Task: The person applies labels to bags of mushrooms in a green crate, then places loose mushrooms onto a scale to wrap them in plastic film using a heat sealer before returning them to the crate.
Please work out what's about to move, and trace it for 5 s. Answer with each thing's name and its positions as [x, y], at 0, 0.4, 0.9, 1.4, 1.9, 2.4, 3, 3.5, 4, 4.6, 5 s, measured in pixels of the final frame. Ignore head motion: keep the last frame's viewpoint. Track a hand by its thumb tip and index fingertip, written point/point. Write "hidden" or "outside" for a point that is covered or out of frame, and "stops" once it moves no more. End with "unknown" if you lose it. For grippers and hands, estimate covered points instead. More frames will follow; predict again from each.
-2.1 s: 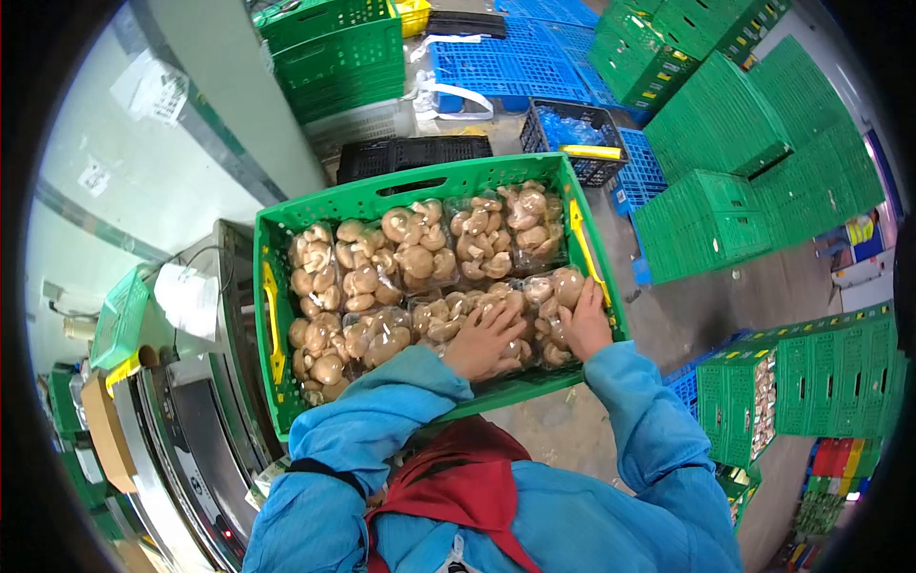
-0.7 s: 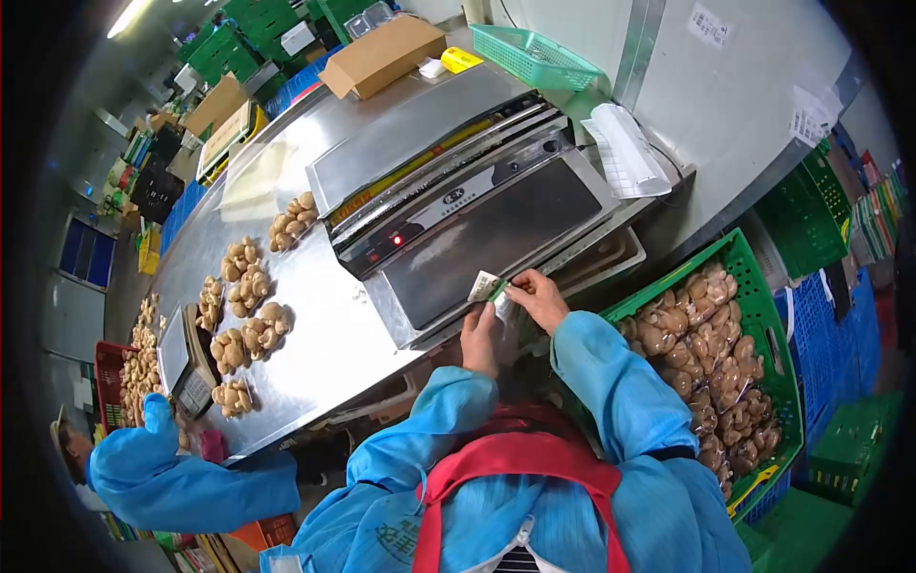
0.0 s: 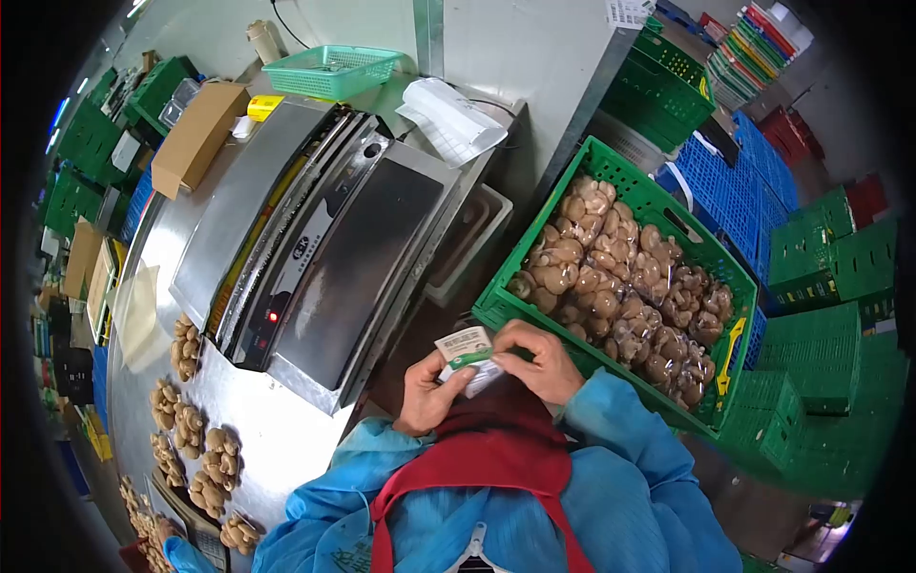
strip of product labels: [469, 358] [525, 361] [560, 355] [585, 353] [586, 347] [573, 369] [602, 382] [581, 391] [618, 398] [603, 390] [666, 398]
white and green product label: hidden [572, 268] [553, 266] stops
white and green product label: hidden hidden hidden hidden [657, 315] [589, 298] [600, 301] stops
left hand: [472, 374]/[472, 351] [524, 380]/[532, 368] [542, 356]/[541, 348] [578, 338]/[577, 328] [567, 360]/[563, 345] [554, 384]/[568, 370] [599, 378]/[590, 383] [578, 414]/[580, 400] [612, 392]/[607, 392] [597, 420]/[609, 409] [675, 405]/[666, 406]
right hand: [498, 359]/[499, 352] [601, 264]/[602, 265] [576, 280]/[577, 248] [613, 343]/[596, 327] [694, 311]/[697, 302] [600, 303]/[595, 276] [631, 371]/[627, 364] [647, 331]/[641, 315] [641, 399]/[633, 388] [687, 356]/[680, 342] [693, 383]/[685, 347]

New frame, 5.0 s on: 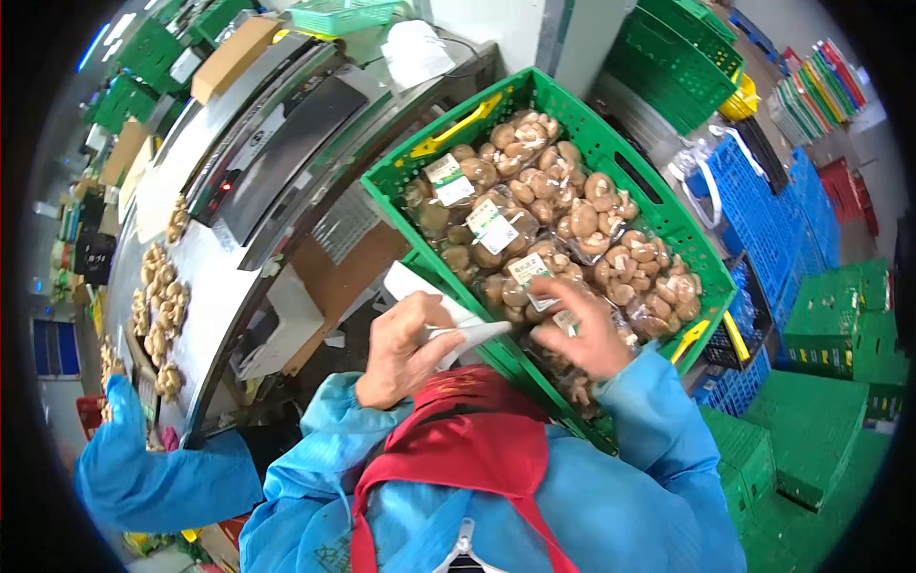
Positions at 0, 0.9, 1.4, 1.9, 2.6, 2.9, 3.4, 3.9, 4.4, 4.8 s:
strip of product labels: [451, 318] [450, 325] [488, 322] [522, 321] [491, 304] [490, 303] [512, 314] [516, 309] [479, 320] [474, 303]
white and green product label: hidden hidden hidden [620, 300] [683, 300] stops
white and green product label: hidden hidden hidden hidden hidden hidden hidden [648, 249] [630, 265] [637, 267]
left hand: [463, 336]/[449, 330] [446, 341]/[454, 326] [480, 317]/[463, 318] [497, 320]/[486, 292] [476, 295]/[485, 277] [475, 289]/[459, 292] [499, 307]/[497, 300] [472, 301]/[465, 290] [454, 316]/[464, 305] [459, 296]/[444, 299]
right hand: [538, 337]/[539, 283] [617, 383]/[605, 359] [512, 340]/[505, 310] [637, 303]/[632, 292] [586, 300]/[584, 250] [522, 310]/[516, 288] [541, 311]/[537, 299] [659, 243]/[663, 224] [640, 264]/[635, 236] [496, 317]/[477, 286]

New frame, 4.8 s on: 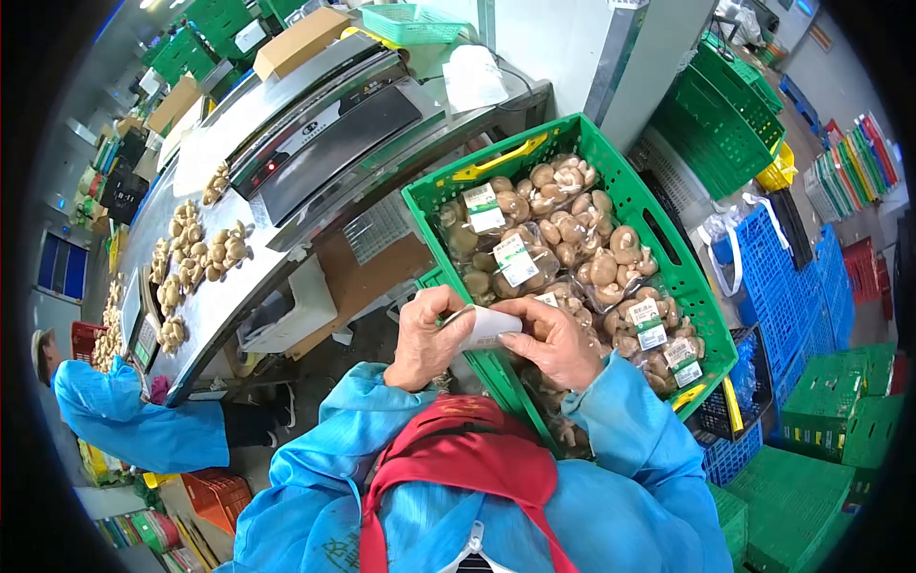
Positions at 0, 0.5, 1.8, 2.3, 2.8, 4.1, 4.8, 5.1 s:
strip of product labels: [485, 327] [503, 343] [448, 302] [412, 295] [412, 267] [366, 286] [316, 237] [287, 209]
white and green product label: hidden hidden hidden hidden hidden [557, 180] [477, 204] [477, 204]
left hand: [473, 318]/[458, 317] [496, 328]/[486, 327] [454, 294]/[427, 299] [403, 305]/[401, 294] [414, 260]/[404, 252] [358, 295]/[355, 282] [315, 231]/[312, 235] [299, 217]/[300, 202]
right hand: [502, 343]/[490, 312] [525, 342]/[524, 333] [481, 305]/[477, 295] [595, 218]/[589, 199] [452, 281]/[440, 235] [559, 170]/[553, 155] [352, 245]/[345, 233] [302, 212]/[303, 207]

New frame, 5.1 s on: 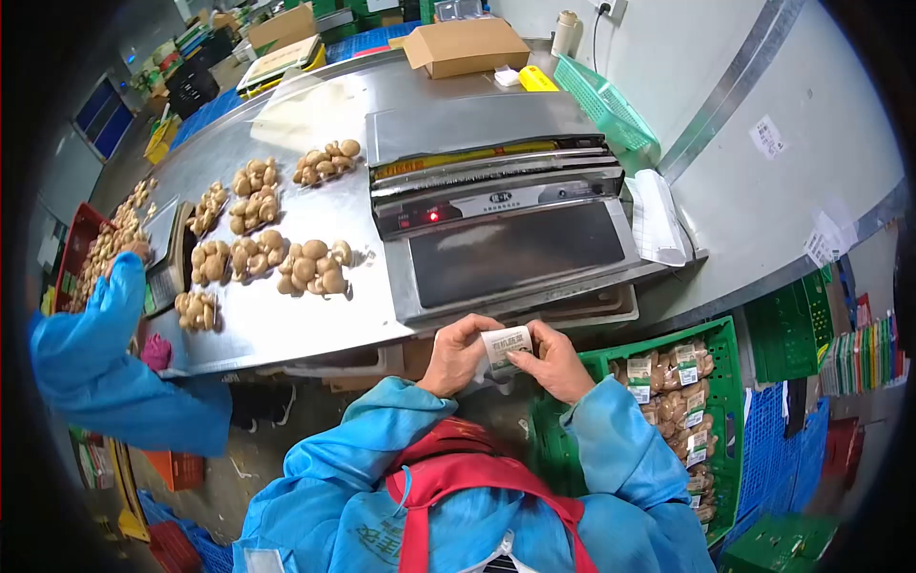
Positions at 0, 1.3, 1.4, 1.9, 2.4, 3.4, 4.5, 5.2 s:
strip of product labels: [505, 350] [530, 330] [533, 331] [524, 326] [524, 326] [524, 326] hidden hidden
white sheets of small green stickers: [657, 218] [656, 218] [654, 220] [661, 231] [634, 233] [640, 298] [568, 388] [608, 397]
left hand: [492, 341]/[499, 324] [516, 309]/[514, 314] [516, 307]/[513, 314] [494, 332]/[489, 331] [635, 247]/[638, 252] [698, 264]/[734, 234] [634, 328]/[630, 325] [667, 378]/[669, 365]
right hand: [511, 350]/[507, 337] [669, 267]/[679, 255] [676, 263]/[693, 245] [701, 246]/[702, 233] [660, 288]/[669, 263] [709, 290]/[702, 273] [702, 364]/[702, 366] [684, 412]/[690, 399]

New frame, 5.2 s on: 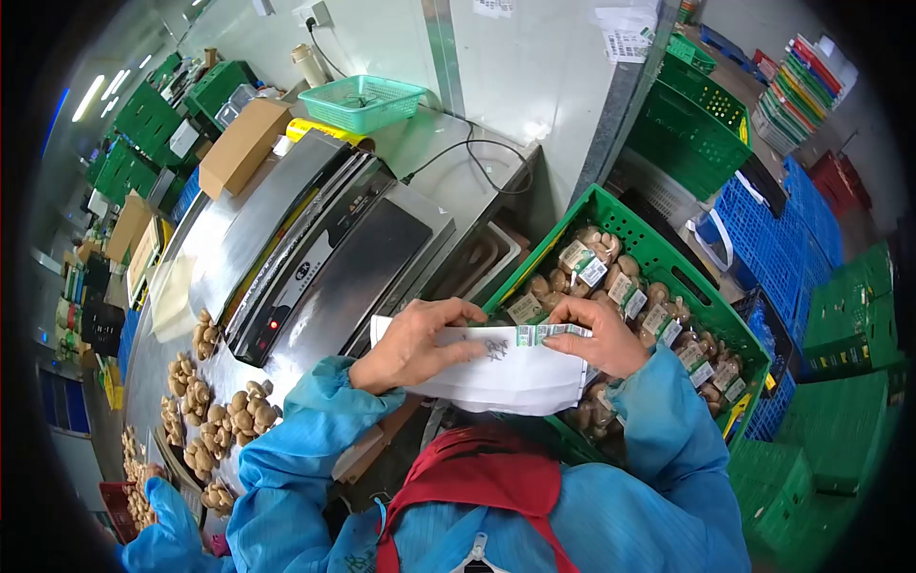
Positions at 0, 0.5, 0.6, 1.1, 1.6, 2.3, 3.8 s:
white sheets of small green stickers: [494, 367] [495, 376] [492, 376] [470, 407] [476, 397] [472, 402] [546, 402]
left hand: [480, 342]/[478, 325] [488, 347]/[480, 338] [485, 350]/[477, 341] [479, 362]/[467, 352] [455, 359]/[452, 355] [440, 369]/[436, 370] [514, 368]/[508, 367]
right hand: [549, 350]/[552, 328] [562, 344]/[563, 335] [569, 334]/[560, 320] [522, 358]/[518, 356] [630, 310]/[628, 307] [638, 280]/[648, 281] [708, 342]/[711, 331]

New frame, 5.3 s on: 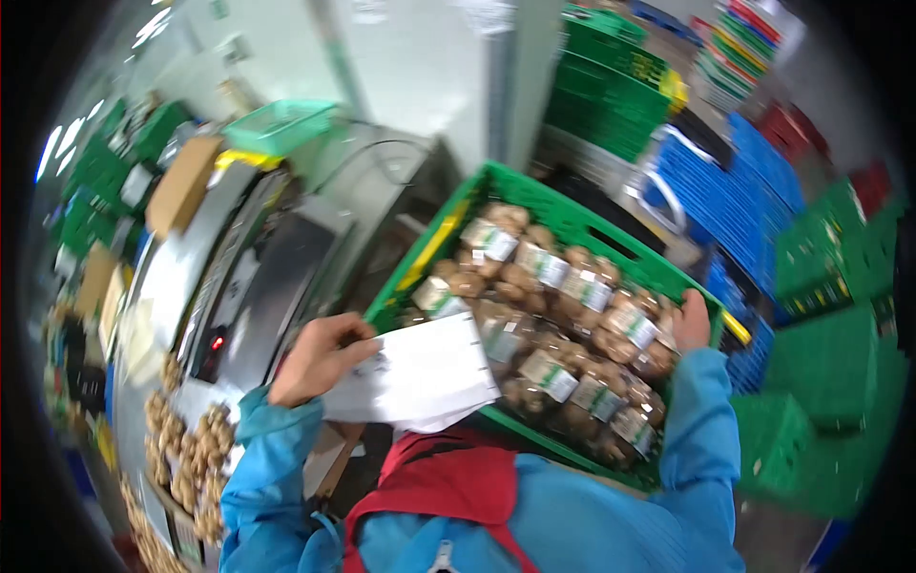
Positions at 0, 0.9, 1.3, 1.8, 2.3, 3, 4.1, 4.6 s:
white sheets of small green stickers: [418, 372] [351, 297] [326, 283] [303, 289] [278, 299] [265, 396] [292, 389] [309, 404]
left hand: [375, 346]/[371, 345] [275, 342]/[282, 334] [262, 346]/[266, 344] [245, 363]/[225, 335] [240, 379]/[218, 352] [231, 368]/[232, 370] [224, 358]/[234, 371] [218, 378]/[228, 391]
right hand: [677, 308]/[683, 295] [438, 293]/[429, 294] [458, 282]/[449, 272] [435, 267]/[423, 251] [409, 270]/[402, 245] [266, 378]/[246, 340] [270, 395]/[253, 387] [454, 293]/[459, 291]

